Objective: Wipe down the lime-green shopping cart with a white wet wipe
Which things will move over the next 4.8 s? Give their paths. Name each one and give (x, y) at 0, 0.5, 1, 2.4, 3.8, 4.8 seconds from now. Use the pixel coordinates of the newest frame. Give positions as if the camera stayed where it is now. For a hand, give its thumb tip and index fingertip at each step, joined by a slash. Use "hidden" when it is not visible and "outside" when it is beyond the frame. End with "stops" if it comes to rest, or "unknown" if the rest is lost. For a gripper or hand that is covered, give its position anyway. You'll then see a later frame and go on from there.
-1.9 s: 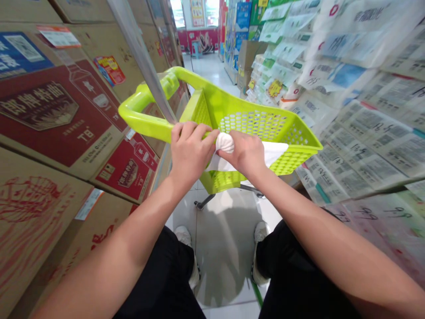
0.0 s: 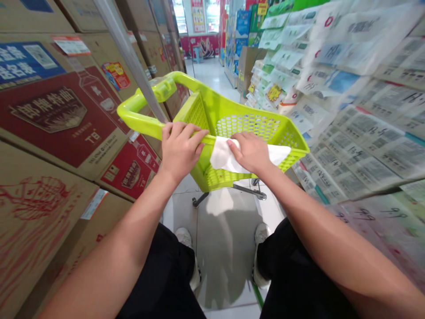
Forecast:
white wet wipe: (231, 155) (255, 158) (258, 151) (232, 154) (230, 153) (249, 158)
left hand: (202, 142)/(209, 134) (199, 143)/(207, 128) (207, 142)/(216, 125) (208, 144)/(214, 132) (210, 143)/(219, 135) (208, 146)/(220, 140)
right hand: (228, 143)/(233, 142) (254, 144)/(257, 141) (213, 154)/(219, 132) (230, 153)/(236, 139) (224, 159)/(233, 138) (244, 145)/(252, 150)

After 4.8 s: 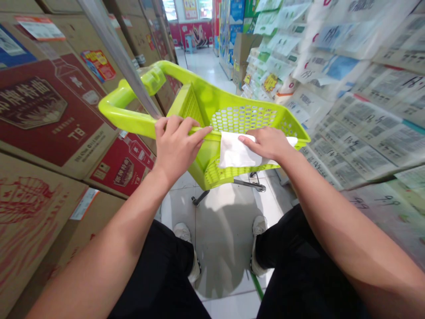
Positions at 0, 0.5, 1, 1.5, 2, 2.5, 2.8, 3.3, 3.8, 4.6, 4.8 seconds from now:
white wet wipe: (244, 151) (226, 148) (249, 151) (222, 151) (247, 151) (224, 149) (238, 150) (228, 152) (234, 151) (247, 150) (253, 143)
left hand: (200, 138)/(213, 132) (203, 138)/(213, 131) (203, 141)/(209, 130) (210, 141)/(207, 129) (208, 138)/(205, 130) (200, 135)/(202, 130) (207, 137)/(206, 128) (205, 137)/(206, 128) (201, 136)/(209, 131) stops
right hand: (238, 137)/(248, 143) (219, 141)/(223, 134) (248, 137)/(255, 144) (217, 138)/(228, 140) (247, 135)/(253, 143) (227, 137)/(228, 139) (247, 135)/(252, 145) (224, 137)/(230, 140) (230, 137)/(236, 139) (243, 129)/(245, 136) (211, 138)/(216, 130)

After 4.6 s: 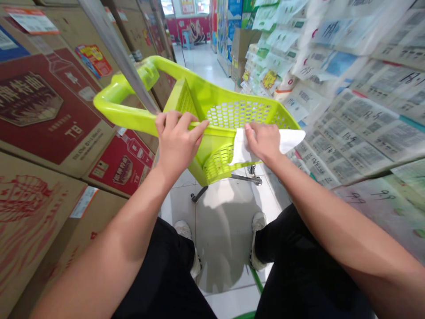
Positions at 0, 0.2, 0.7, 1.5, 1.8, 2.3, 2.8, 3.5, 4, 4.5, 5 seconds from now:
lime-green shopping cart: (209, 117) (207, 110) (207, 118) (207, 119) (207, 113) (204, 118) (205, 111) (203, 105) (204, 105) (205, 108) (210, 115)
white wet wipe: (247, 147) (254, 140) (264, 147) (265, 144) (233, 144) (253, 144) (219, 146) (247, 138) (247, 140) (221, 147) (244, 146)
left hand: (202, 132)/(208, 127) (203, 133)/(211, 127) (192, 131)/(198, 124) (195, 132)/(202, 125) (201, 131)/(209, 123) (193, 131)/(197, 122) (202, 131)/(211, 124) (201, 145)/(205, 110) (199, 148)/(207, 109) (200, 141)/(203, 117) (188, 132)/(189, 109)
right hand: (243, 125)/(245, 133) (211, 135)/(216, 127) (268, 120)/(269, 130) (268, 119)/(269, 130) (230, 125)/(232, 128) (250, 124)/(255, 134) (207, 138)/(219, 127) (193, 130)/(207, 129) (195, 131)/(203, 126) (208, 135)/(220, 130) (245, 140)/(245, 133)

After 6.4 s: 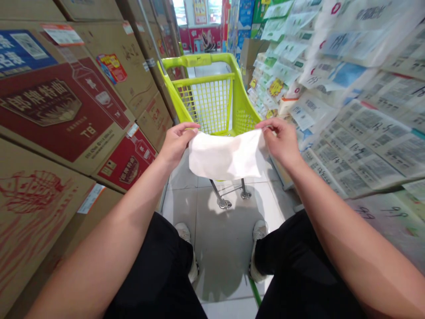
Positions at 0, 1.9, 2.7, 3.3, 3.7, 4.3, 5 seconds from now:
lime-green shopping cart: (211, 106) (215, 119) (229, 120) (240, 120) stops
white wet wipe: (227, 155) (225, 176) (219, 182) (222, 183) (219, 179) (252, 181) (214, 184)
right hand: (264, 130)/(253, 129) (215, 169)/(225, 165) (204, 175)/(214, 172) (206, 173)/(216, 172) (206, 172)/(215, 171) (202, 174)/(212, 174) (209, 180)/(220, 179)

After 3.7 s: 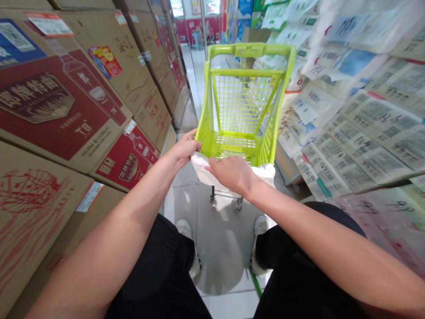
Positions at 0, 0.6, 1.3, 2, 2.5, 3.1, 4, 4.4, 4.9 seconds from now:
lime-green shopping cart: (240, 115) (241, 115) (241, 113) (245, 118) (238, 115) (239, 115) (244, 113) (251, 112) (251, 114)
white wet wipe: (219, 175) (253, 177) (213, 181) (196, 178) (226, 158) (214, 163) (225, 174) (229, 169) (265, 142)
left hand: (201, 150)/(210, 133) (200, 151)/(206, 128) (188, 143)/(188, 118) (197, 160)/(184, 170) (199, 159)/(186, 169) (186, 160)/(184, 166) (204, 160)/(202, 167) (212, 152)/(210, 161) (206, 153)/(200, 163)
right hand: (205, 168)/(215, 167) (202, 170)/(212, 170) (209, 177)/(220, 175) (204, 157)/(207, 161) (251, 120)/(255, 124) (213, 145)/(224, 150) (231, 142)/(239, 150) (221, 156)/(232, 165) (230, 148)/(235, 155)

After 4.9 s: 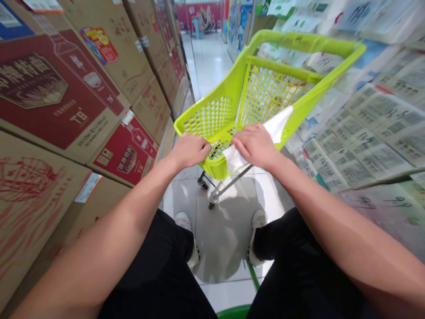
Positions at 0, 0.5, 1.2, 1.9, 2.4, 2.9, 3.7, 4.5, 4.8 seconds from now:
lime-green shopping cart: (256, 105) (252, 104) (242, 111) (250, 108) (246, 105) (244, 105) (247, 104) (245, 107) (243, 107)
white wet wipe: (269, 135) (276, 123) (257, 139) (259, 135) (256, 139) (254, 139) (257, 136) (230, 143) (287, 116)
left hand: (208, 145)/(201, 156) (204, 150)/(199, 156) (198, 148)/(193, 155) (201, 152)/(196, 155) (201, 152)/(196, 156) (198, 155)/(193, 158) (214, 152)/(214, 142) (192, 160)/(197, 153) (193, 161)/(193, 156)
right hand: (233, 140)/(237, 148) (238, 134)/(241, 142) (222, 147)/(228, 150) (245, 119)/(252, 131) (244, 124)/(251, 135) (241, 127)/(248, 134) (221, 148)/(228, 150) (228, 132)/(232, 134) (237, 124)/(242, 127)

